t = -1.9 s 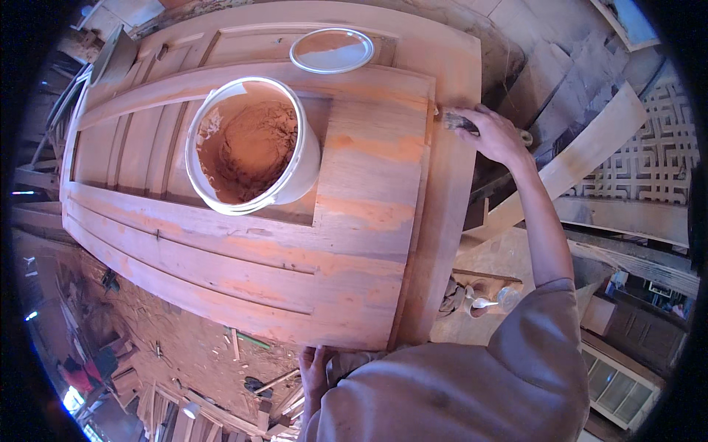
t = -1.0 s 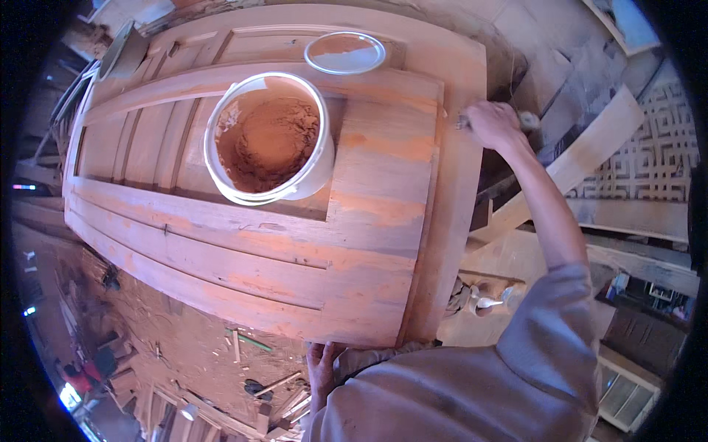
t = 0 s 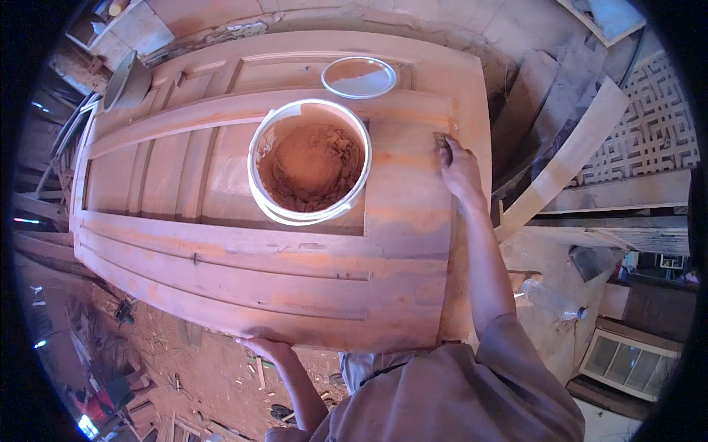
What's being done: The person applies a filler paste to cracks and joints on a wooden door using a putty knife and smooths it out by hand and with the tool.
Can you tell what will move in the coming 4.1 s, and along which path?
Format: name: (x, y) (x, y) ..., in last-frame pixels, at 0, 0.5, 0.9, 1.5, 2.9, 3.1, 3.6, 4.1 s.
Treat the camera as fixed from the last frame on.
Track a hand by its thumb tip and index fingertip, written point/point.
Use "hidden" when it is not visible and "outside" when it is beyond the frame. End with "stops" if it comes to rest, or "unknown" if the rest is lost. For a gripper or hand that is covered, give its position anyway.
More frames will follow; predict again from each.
putty knife with dark handle: (445, 152) (434, 148) (426, 146) (414, 157) (328, 162) (315, 151) (319, 150) (327, 138)
right hand: (444, 149)/(448, 137) (434, 147)/(437, 138) (423, 145)/(426, 136) (406, 154)/(405, 147) (341, 150)/(340, 157) (335, 150)/(331, 154) (330, 153)/(326, 153) (334, 136)/(346, 141)

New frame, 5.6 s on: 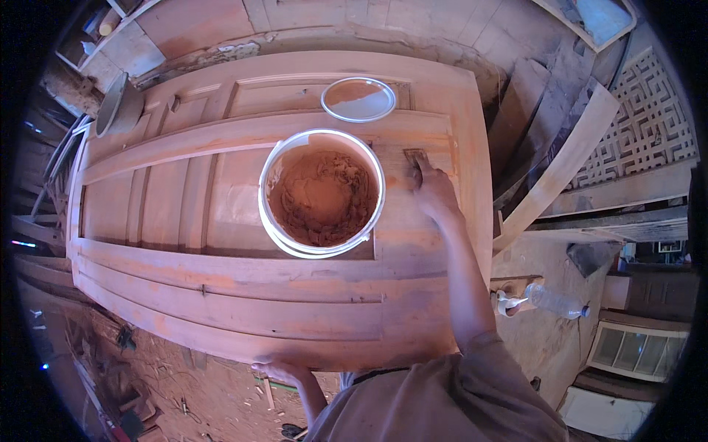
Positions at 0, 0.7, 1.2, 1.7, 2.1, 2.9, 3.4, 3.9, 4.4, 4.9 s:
putty knife with dark handle: (418, 169) (399, 160) (389, 169) (396, 166) (406, 170) (394, 150) (432, 154) (423, 172) (409, 168) (491, 187)
right hand: (414, 173)/(418, 155) (394, 172)/(400, 152) (377, 176)/(385, 154) (389, 176)/(395, 157) (397, 178)/(406, 157) (397, 152)/(379, 145) (436, 160)/(428, 154) (425, 182)/(420, 170) (417, 172)/(409, 164) (479, 182)/(472, 170)

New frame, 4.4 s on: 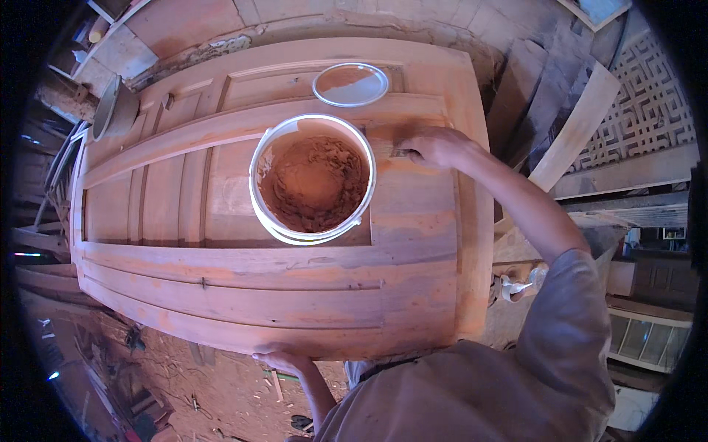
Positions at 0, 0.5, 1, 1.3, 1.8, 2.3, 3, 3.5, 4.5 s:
putty knife with dark handle: (407, 151) (491, 168) (479, 302) (458, 337) (400, 358) (401, 337) (402, 332) (403, 329) (442, 349)
left hand: (254, 353)/(260, 344) (260, 349)/(259, 340) (254, 341)/(264, 323) (256, 342)/(265, 323) (263, 354)/(282, 347) (272, 364)/(289, 360) (273, 360)/(292, 359) (276, 364)/(294, 362) (265, 359)/(282, 354)
right hand: (415, 154)/(407, 147) (479, 163)/(471, 151) (494, 290)/(474, 275) (471, 325)/(455, 310) (405, 356)/(403, 358) (403, 336)/(401, 332) (401, 330)/(396, 321) (400, 331)/(395, 325) (442, 349)/(448, 348)

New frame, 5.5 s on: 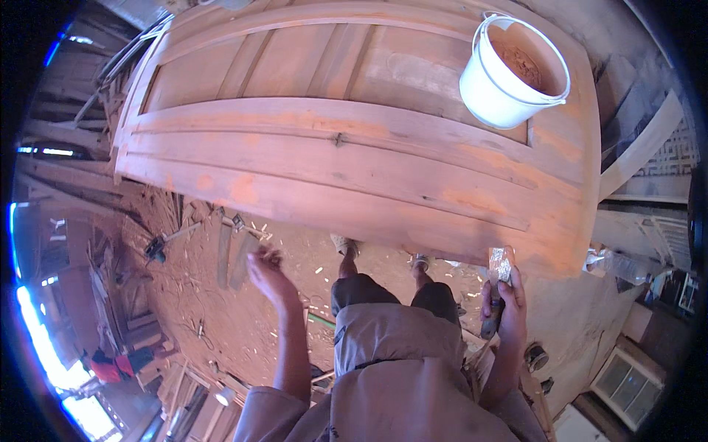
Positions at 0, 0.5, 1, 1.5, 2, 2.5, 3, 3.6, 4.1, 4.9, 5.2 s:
putty knife with dark handle: (498, 287) (396, 241) (388, 194) (405, 197) (420, 201) (413, 196) (375, 177) (464, 196) (426, 243) (351, 163) (351, 161)
left hand: (252, 252)/(264, 245) (225, 149)/(218, 136) (238, 147)/(231, 131) stops
right hand: (503, 281)/(504, 259) (395, 229)/(409, 209) (382, 202)/(392, 180) (401, 209)/(407, 188) (416, 212)/(418, 189) (415, 210)/(415, 189) (379, 192)/(371, 176) (445, 190)/(450, 174) (449, 221)/(428, 216) (344, 174)/(355, 154) (344, 171)/(355, 151)

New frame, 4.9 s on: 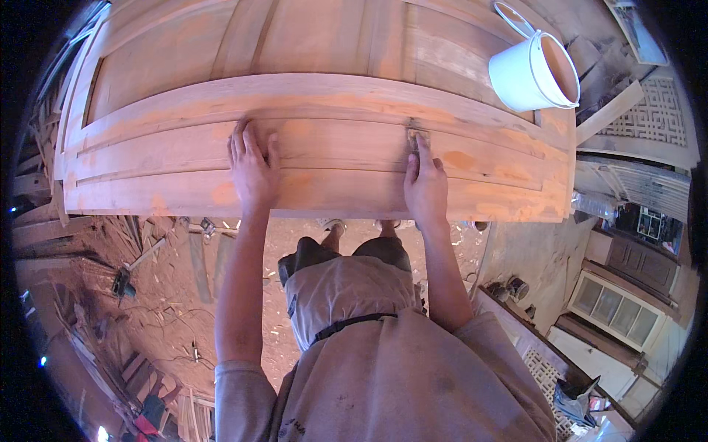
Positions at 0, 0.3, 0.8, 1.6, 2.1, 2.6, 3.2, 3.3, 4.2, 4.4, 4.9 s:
putty knife with dark handle: (418, 147) (416, 145) (418, 168) (478, 165) (418, 151) (419, 166) (464, 161) (451, 160) (452, 176) (457, 176) (450, 153)
right hand: (414, 158)/(420, 137) (412, 156)/(418, 134) (415, 175)/(417, 154) (471, 169)/(468, 153) (416, 159)/(424, 135) (415, 176)/(420, 151) (458, 165)/(457, 141) (451, 171)/(448, 147) (449, 188)/(455, 160) (452, 188)/(460, 164) (447, 163)/(451, 144)

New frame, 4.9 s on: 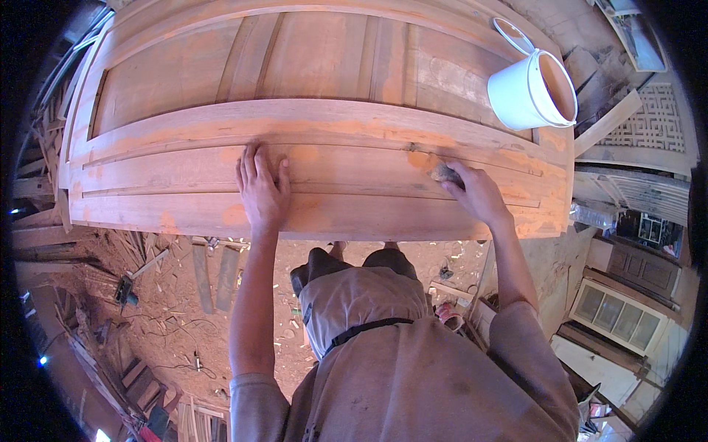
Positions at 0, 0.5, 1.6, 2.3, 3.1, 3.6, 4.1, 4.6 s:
putty knife with dark handle: (449, 176) (424, 175) (418, 173) (426, 178) (419, 172) (467, 192) (454, 183) (425, 162)
right hand: (446, 185)/(450, 167) (417, 180)/(431, 173) (410, 200)/(418, 172) (421, 194)/(425, 166) (413, 188)/(420, 162) (471, 191)/(461, 180) (454, 189)/(453, 163) (436, 175)/(430, 154)

